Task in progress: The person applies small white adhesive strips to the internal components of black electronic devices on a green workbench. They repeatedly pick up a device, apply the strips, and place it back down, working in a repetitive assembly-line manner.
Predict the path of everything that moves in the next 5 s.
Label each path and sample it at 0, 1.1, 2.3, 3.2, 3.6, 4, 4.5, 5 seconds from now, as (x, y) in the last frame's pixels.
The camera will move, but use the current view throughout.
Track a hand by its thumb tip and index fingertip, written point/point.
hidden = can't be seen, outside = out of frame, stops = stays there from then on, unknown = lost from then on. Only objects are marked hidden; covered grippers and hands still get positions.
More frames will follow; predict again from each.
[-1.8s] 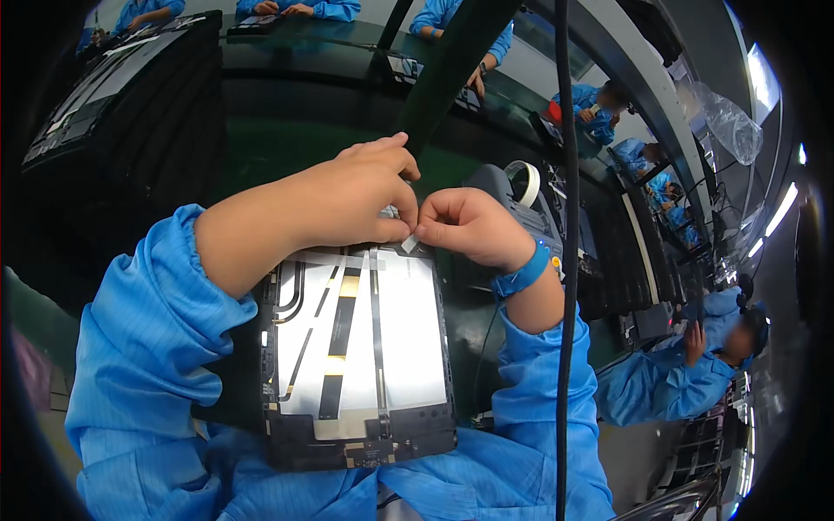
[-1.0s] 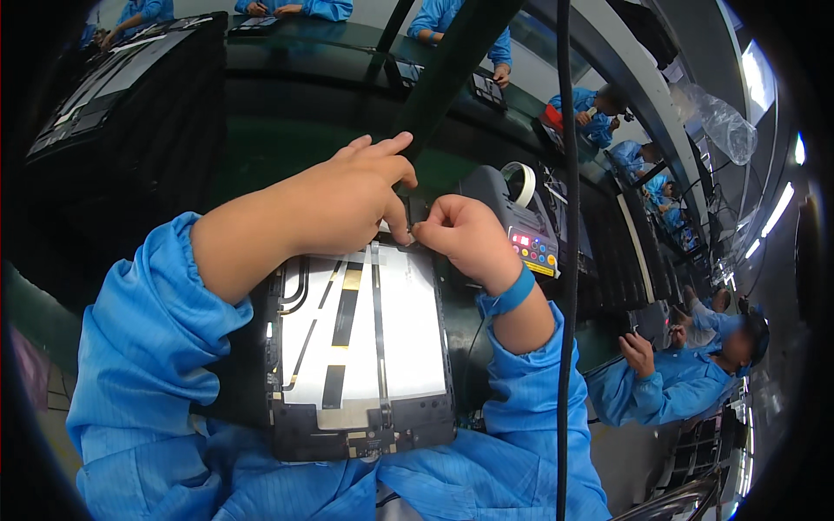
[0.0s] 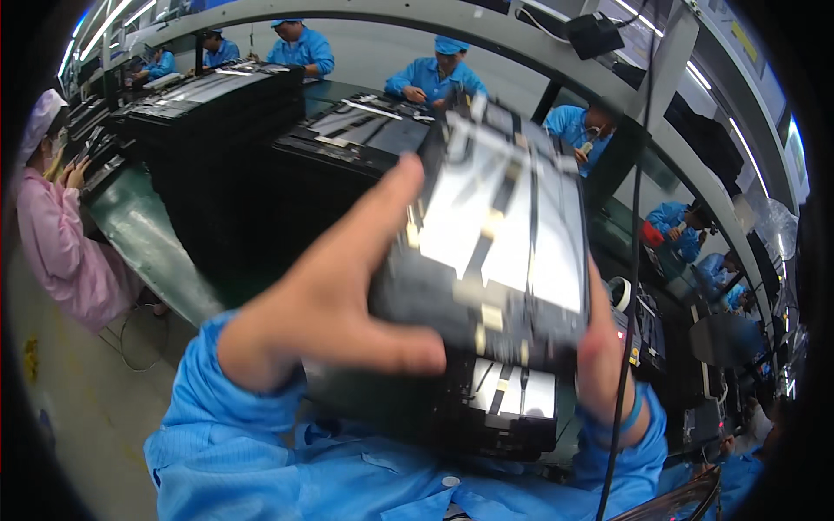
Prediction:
black tablet assembly with silver back: (493, 228) (394, 129) (394, 129) (394, 129) (394, 129) (394, 129) hidden hidden
black tablet assembly with silver back: (511, 391) (491, 368) (507, 379) stops
small white adhesive strip: hidden (615, 368) (609, 364) (584, 361) (561, 359) (506, 263) (484, 261) (504, 255)
small white adhesive strip: hidden (618, 369) (615, 367) (602, 356) (590, 348) (502, 254) (485, 249) (500, 247)
left hand: (433, 359)/(413, 168) (441, 326)/(452, 307) (443, 352)/(456, 313) (480, 398)/(489, 388) (477, 346)/(485, 334) (466, 330)/(471, 319) (467, 340)/(473, 325) (478, 342)/(479, 318)
right hand: (611, 329)/(562, 234) (564, 392)/(556, 366) (594, 368)/(588, 368) (523, 398)/(534, 369) (555, 387)/(568, 369) (501, 320)/(497, 270) (491, 305)/(481, 270) (503, 309)/(500, 268)

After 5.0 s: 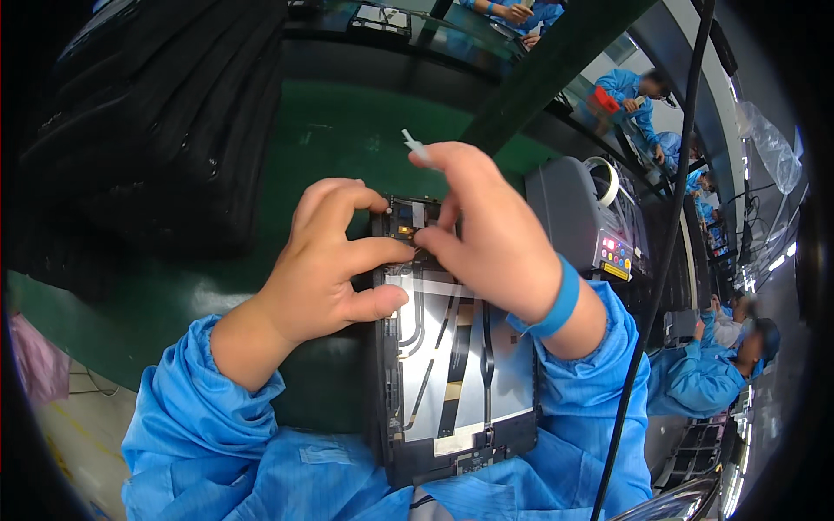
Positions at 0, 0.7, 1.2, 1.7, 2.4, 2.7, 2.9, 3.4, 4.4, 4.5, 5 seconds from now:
small white adhesive strip: (420, 151) (399, 282) (401, 260) (420, 247) (423, 239) (421, 237) (421, 240) (422, 240) (417, 222) stops
small white adhesive strip: (408, 138) (383, 211) (464, 148) (447, 149) (430, 156) (426, 156) (424, 157) (423, 161) (442, 238) (442, 246) (462, 250)
right hand: (435, 234)/(419, 168) (419, 265)/(394, 224) (434, 235)/(448, 157) (438, 227)/(438, 175) (435, 222)/(434, 181) (429, 223)/(432, 181) (429, 223)/(431, 180) (429, 217)/(430, 182) (460, 282)/(437, 245) (458, 298)/(432, 243) (453, 324)/(436, 247)

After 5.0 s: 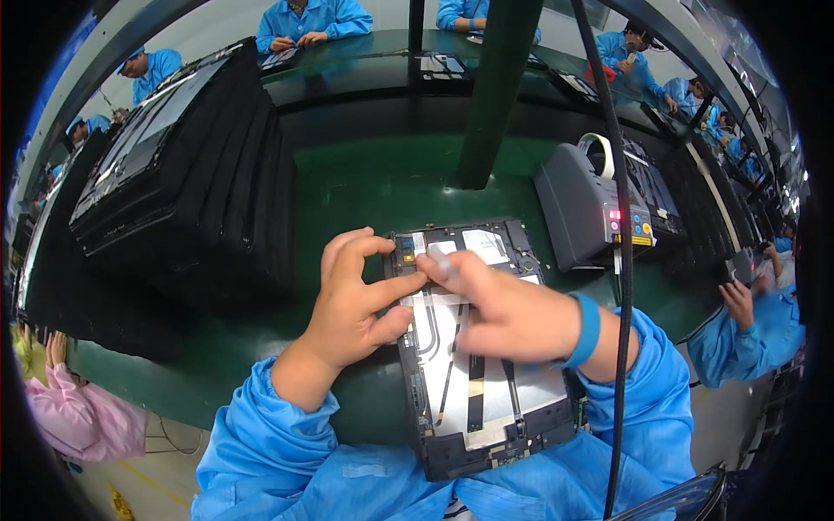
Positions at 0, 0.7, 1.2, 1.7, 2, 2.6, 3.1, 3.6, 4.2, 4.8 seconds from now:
black tablet assembly with silver back: (476, 345) (476, 345) (476, 345) (476, 345) (476, 345) (476, 345) (476, 345) (476, 345) (476, 345) (180, 237)
small white adhesive strip: (420, 245) (420, 245) (420, 245) (420, 245) (420, 245) (420, 245) (420, 245) (420, 245) (420, 245) (112, 31)
small white adhesive strip: (442, 262) hidden hidden (585, 306) (586, 277) (502, 189) (507, 268) (506, 262) (512, 256) outside
left hand: (414, 315)/(415, 280) (454, 369)/(434, 299) (499, 417)/(504, 411) (526, 299)/(535, 257) (506, 284)/(519, 261) (485, 286)/(500, 261) (487, 275)/(491, 255) (498, 266)/(487, 253) (462, 316)/(431, 231) unknown
right hand: (469, 329)/(443, 266) (540, 372)/(536, 357) (542, 405)/(551, 383) (593, 313)/(586, 314) (586, 304)/(586, 282) (509, 252)/(504, 205) (518, 254)/(520, 255) (512, 252)/(518, 253) (547, 298)/(549, 265) (550, 356)/(374, 123)

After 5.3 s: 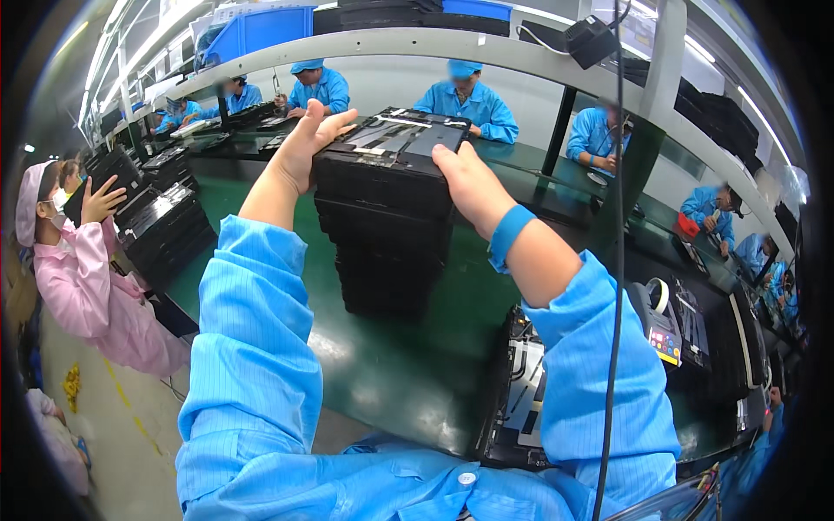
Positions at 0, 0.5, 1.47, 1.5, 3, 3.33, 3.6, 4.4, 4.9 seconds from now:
black tablet assembly with silver back: (397, 137) (398, 141) (396, 137) (396, 138) (407, 145) (420, 141) (383, 151) (289, 182) (243, 177)
tall stack of black tablet assemblies: (388, 228) (389, 231) (391, 233) (392, 234) (399, 236) (406, 235) (377, 248) (316, 274) (274, 256)
left hand: (310, 94)/(360, 115) (313, 105)/(361, 128) (328, 171)/(357, 174) (328, 170)/(357, 174) (323, 196)/(361, 205) (339, 247)/(368, 252) (307, 263)/(338, 265) (428, 368)/(431, 356) (356, 305)/(355, 280)
right hand: (434, 147)/(446, 153) (460, 137)/(440, 150) (462, 187)/(429, 199) (461, 187)/(429, 200) (464, 214)/(431, 220) (456, 241)/(423, 260) (426, 255)/(404, 281) (427, 345)/(416, 326) (574, 443)/(557, 400)

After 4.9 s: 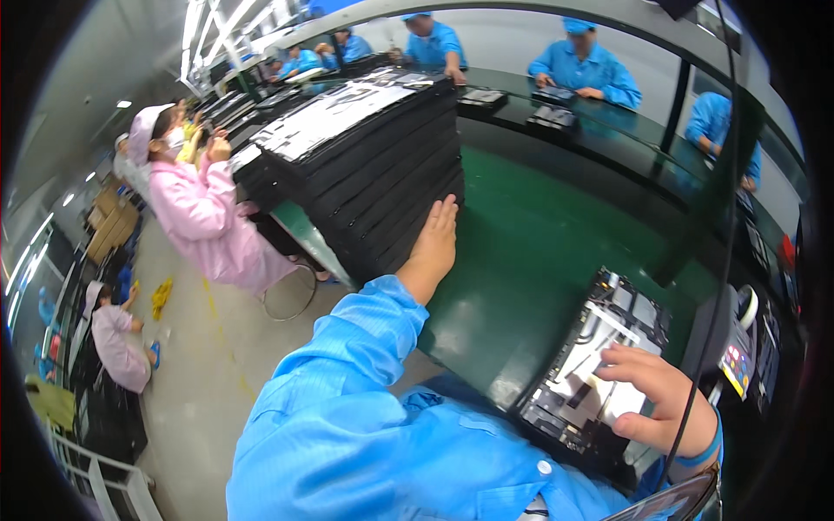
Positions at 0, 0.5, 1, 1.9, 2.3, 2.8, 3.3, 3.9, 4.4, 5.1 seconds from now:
black tablet assembly with silver back: (345, 111) (280, 107) (269, 107) hidden hidden hidden hidden hidden hidden hidden
tall stack of black tablet assemblies: (371, 182) (311, 162) (293, 170) (388, 188) stops
short stack of black tablet assemblies: (765, 367) (765, 367) (765, 367) (765, 367) (765, 367) (765, 367) (755, 362) (756, 364) (718, 477) (729, 468)
left hand: (448, 241)/(451, 217) (364, 220)/(373, 205) (348, 207)/(356, 191) (563, 310)/(580, 294) (553, 322)/(562, 300) (559, 317)/(576, 297) (689, 456)/(709, 436) (718, 423)/(718, 370) outside/(672, 502) (627, 334)/(632, 325)
right hand: (607, 436)/(609, 379) (661, 438)/(664, 414) (665, 416)/(667, 401) (710, 420)/(700, 417) (717, 389)/(699, 392) (742, 430)/(742, 431) (764, 415)/(752, 418) (759, 408)/(745, 408) unknown

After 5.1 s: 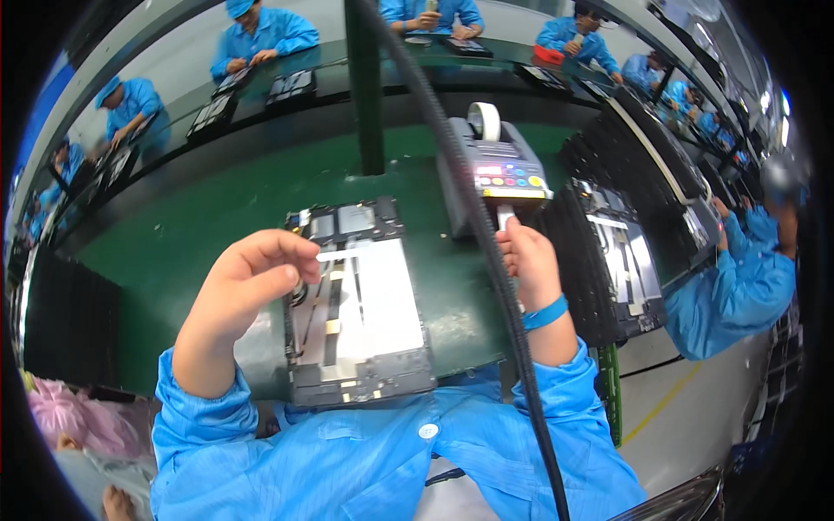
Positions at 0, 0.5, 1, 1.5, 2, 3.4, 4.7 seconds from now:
small white adhesive strip: (503, 218) (453, 236) (299, 300) (285, 289) hidden (297, 239) (299, 221)
small white adhesive strip: (509, 218) (466, 229) (309, 295) (299, 267) (299, 202) (306, 211) (304, 249)
left hand: (296, 271)/(313, 252) (298, 283)/(301, 268) (314, 322)/(299, 303) (304, 314)/(295, 298) (295, 275)/(292, 252) (304, 274)/(311, 249) (311, 293)/(298, 257)
right hand: (508, 219)/(498, 235) (462, 253)/(458, 263) (329, 315)/(331, 308) (315, 289)/(312, 274) (319, 240)/(305, 212) (312, 232)/(320, 229) (337, 286)/(316, 265)

